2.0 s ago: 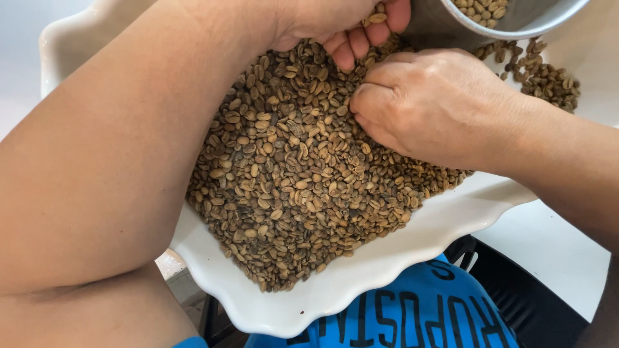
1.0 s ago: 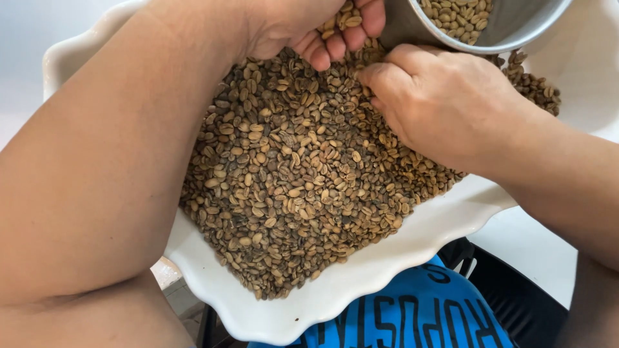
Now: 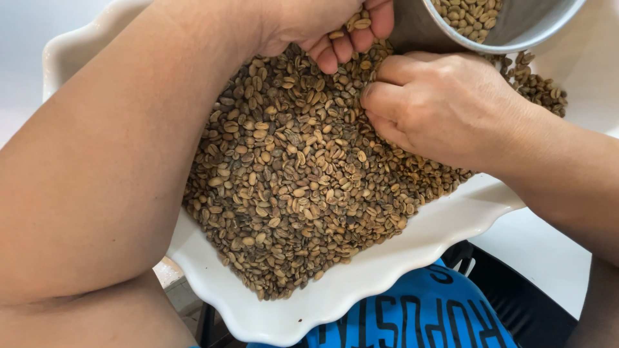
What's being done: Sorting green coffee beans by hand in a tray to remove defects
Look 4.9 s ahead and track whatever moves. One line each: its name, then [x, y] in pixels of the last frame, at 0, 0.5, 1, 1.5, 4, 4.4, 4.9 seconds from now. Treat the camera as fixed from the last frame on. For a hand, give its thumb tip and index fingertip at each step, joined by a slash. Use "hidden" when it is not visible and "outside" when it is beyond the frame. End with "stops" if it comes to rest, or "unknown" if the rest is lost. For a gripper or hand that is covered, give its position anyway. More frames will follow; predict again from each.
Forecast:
round metal tin: [488, 21] [488, 21] [488, 21] [488, 21] outside outside outside
handful of coffee beans: [353, 23] [355, 23] [354, 17] outside outside outside hidden
left hand: [370, 3]/[381, 36] [372, 4]/[382, 37] outside/[381, 32] outside/[370, 12] outside outside outside
right hand: [372, 102]/[394, 110] [381, 114]/[358, 93] [402, 177]/[373, 171] [419, 100]/[386, 79] [489, 50]/[471, 57] [496, 52]/[475, 67] [539, 28]/[504, 44]

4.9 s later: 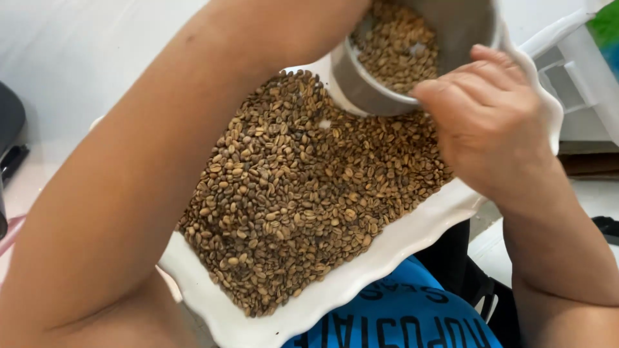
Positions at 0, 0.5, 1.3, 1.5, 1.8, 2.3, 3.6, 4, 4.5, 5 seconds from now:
round metal tin: [416, 48] [434, 51] [397, 62] [398, 70] [374, 113] stops
left hand: [379, 11]/[387, 30] [371, 79]/[385, 28] [403, 243]/[423, 162] [400, 241]/[406, 171] [319, 96]/[318, 87] [310, 119]/[311, 98] [307, 125]/[310, 106] [309, 121]/[309, 109] [314, 129]/[311, 112] [348, 151]/[366, 152]
right hand: [441, 86]/[421, 99] [469, 68]/[468, 74] [440, 74]/[420, 91] [424, 87]/[417, 86] [414, 144]/[417, 138] [378, 160]/[355, 131] [394, 178]/[368, 176] [425, 154]/[406, 152] [420, 148]/[406, 136] [415, 154]/[399, 146]

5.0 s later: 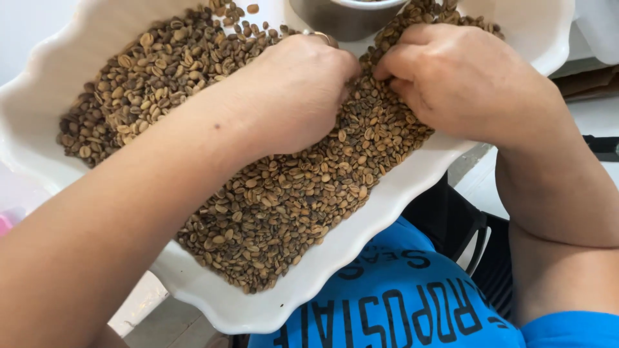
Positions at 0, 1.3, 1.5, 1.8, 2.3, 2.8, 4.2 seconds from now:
left hand: [326, 87]/[346, 87] [385, 19]/[354, 90] [380, 35]/[352, 92] [364, 74]/[336, 99] [348, 84]/[337, 99] [341, 85]/[339, 101] [364, 58]/[354, 96]
right hand: [402, 81]/[382, 75] [382, 104]/[361, 95] [374, 126]/[356, 109] [381, 98]/[361, 98] [382, 110]/[354, 112] [357, 118]/[366, 114] [383, 128]/[365, 121]

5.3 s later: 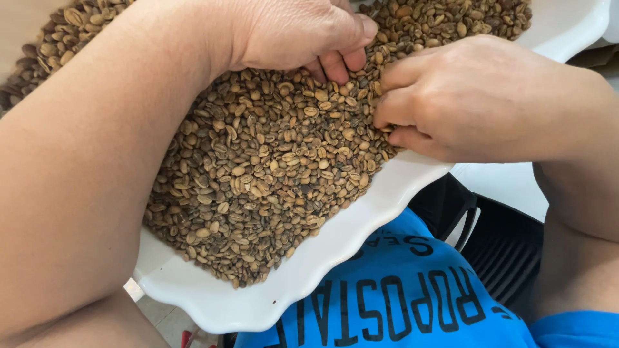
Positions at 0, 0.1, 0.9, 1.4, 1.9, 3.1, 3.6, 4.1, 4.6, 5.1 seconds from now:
left hand: [371, 29]/[359, 73] [372, 30]/[358, 72] outside/[397, 66] outside/[368, 60] outside/[372, 67] [347, 30]/[356, 73] [351, 32]/[358, 74] [350, 32]/[357, 74] [347, 33]/[356, 73] [351, 45]/[361, 84]
right hand: [394, 133]/[403, 126] [396, 128]/[412, 127] [381, 44]/[384, 75] [383, 94]/[367, 85] [349, 69]/[348, 62] [372, 154]/[364, 141] [377, 123]/[382, 133] [377, 126]/[386, 134] [372, 110]/[395, 120] [370, 130]/[371, 135]

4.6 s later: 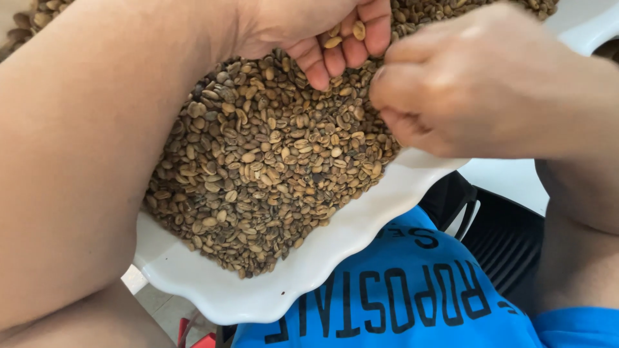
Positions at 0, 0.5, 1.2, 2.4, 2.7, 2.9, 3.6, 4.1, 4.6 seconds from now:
handful of coffee beans: [343, 35] [347, 47] [344, 45] outside hidden hidden hidden [381, 35] [371, 9]
left hand: [368, 11]/[374, 55] [372, 23]/[381, 67] outside/[378, 63] outside/[350, 28] outside/[398, 32] [414, 7]/[422, 50] outside/[409, 33] outside/[418, 44] outside/[412, 11]
right hand: [390, 95]/[415, 106] [388, 116]/[388, 121] [409, 115]/[431, 122] outside outside outside [454, 20]/[458, 31] outside/[419, 12] [431, 37]/[431, 48]

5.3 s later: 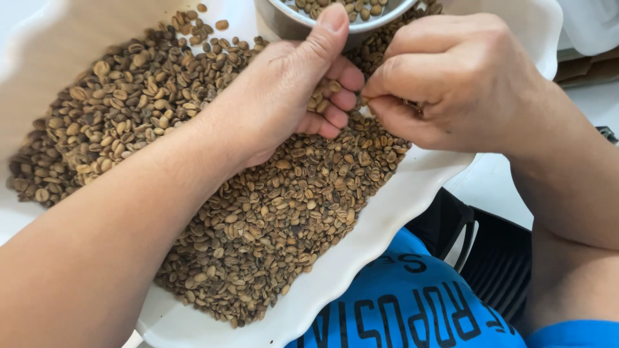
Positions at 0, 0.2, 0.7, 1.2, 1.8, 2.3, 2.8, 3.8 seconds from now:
handful of coffee beans: [323, 96] [327, 106] [326, 99] [326, 100] [332, 105] [328, 94] [325, 94] [325, 103]
left hand: [337, 14]/[362, 89] [339, 18]/[369, 99] [339, 14]/[367, 92] [338, 15]/[366, 92] [345, 17]/[374, 104] [341, 7]/[368, 89] [340, 13]/[366, 88] [336, 11]/[369, 98]
right hand: [367, 80]/[379, 99] [351, 90]/[377, 95] [395, 102]/[380, 102] [382, 113]/[380, 114] [368, 82]/[357, 97] [419, 110]/[419, 119] [406, 112]/[429, 114] [386, 105]/[405, 110]

